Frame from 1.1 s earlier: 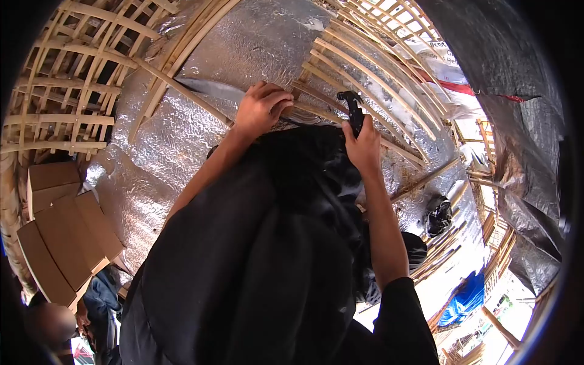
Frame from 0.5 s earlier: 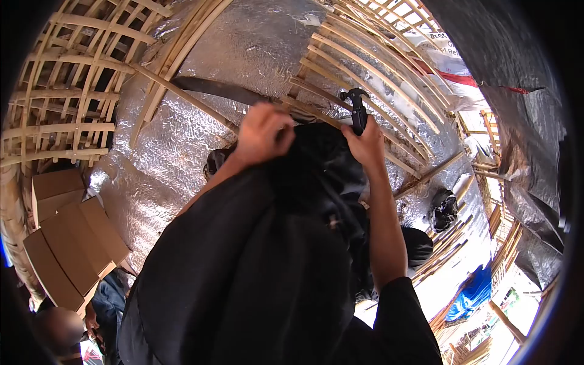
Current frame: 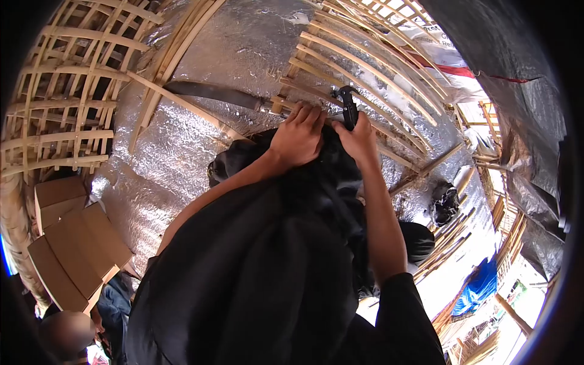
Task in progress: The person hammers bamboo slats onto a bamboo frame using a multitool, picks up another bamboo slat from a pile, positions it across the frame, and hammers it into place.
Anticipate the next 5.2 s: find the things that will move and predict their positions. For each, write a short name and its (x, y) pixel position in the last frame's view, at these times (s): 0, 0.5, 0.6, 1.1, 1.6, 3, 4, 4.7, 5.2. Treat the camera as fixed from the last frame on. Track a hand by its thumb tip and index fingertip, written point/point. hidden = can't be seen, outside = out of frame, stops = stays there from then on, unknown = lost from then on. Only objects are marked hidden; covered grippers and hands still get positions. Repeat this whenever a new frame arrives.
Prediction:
black multitool hammer: (349, 105) (348, 105) (348, 105) (349, 105) (350, 104) (350, 103) (311, 105) (327, 103) (321, 102)
curved machete: (228, 96) (228, 96) (228, 96) (225, 87) (227, 77) (230, 82) stops
left hand: (321, 136)/(323, 112) (300, 144)/(301, 126) (281, 136)/(271, 123) (271, 111)/(266, 95) (266, 105)/(270, 88) (316, 137)/(332, 114) (315, 140)/(317, 119) (314, 143)/(324, 121) (314, 139)/(324, 118)
right hand: (335, 123)/(351, 119) (335, 122)/(350, 119) (335, 122)/(351, 117) (334, 122)/(349, 120) (334, 122)/(345, 122) (336, 122)/(343, 124) (312, 118)/(322, 100) (325, 110)/(327, 97) (323, 109)/(322, 93)

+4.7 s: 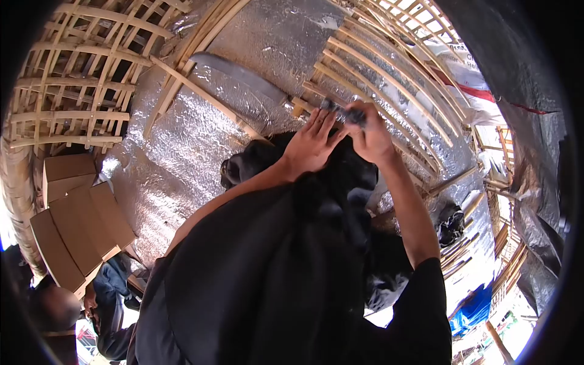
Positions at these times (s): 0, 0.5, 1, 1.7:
black multitool hammer: (348, 114) (342, 113) (348, 113) (343, 101)
left hand: (330, 151)/(343, 131) (331, 147)/(343, 127) (327, 142)/(341, 124) (328, 137)/(343, 122)

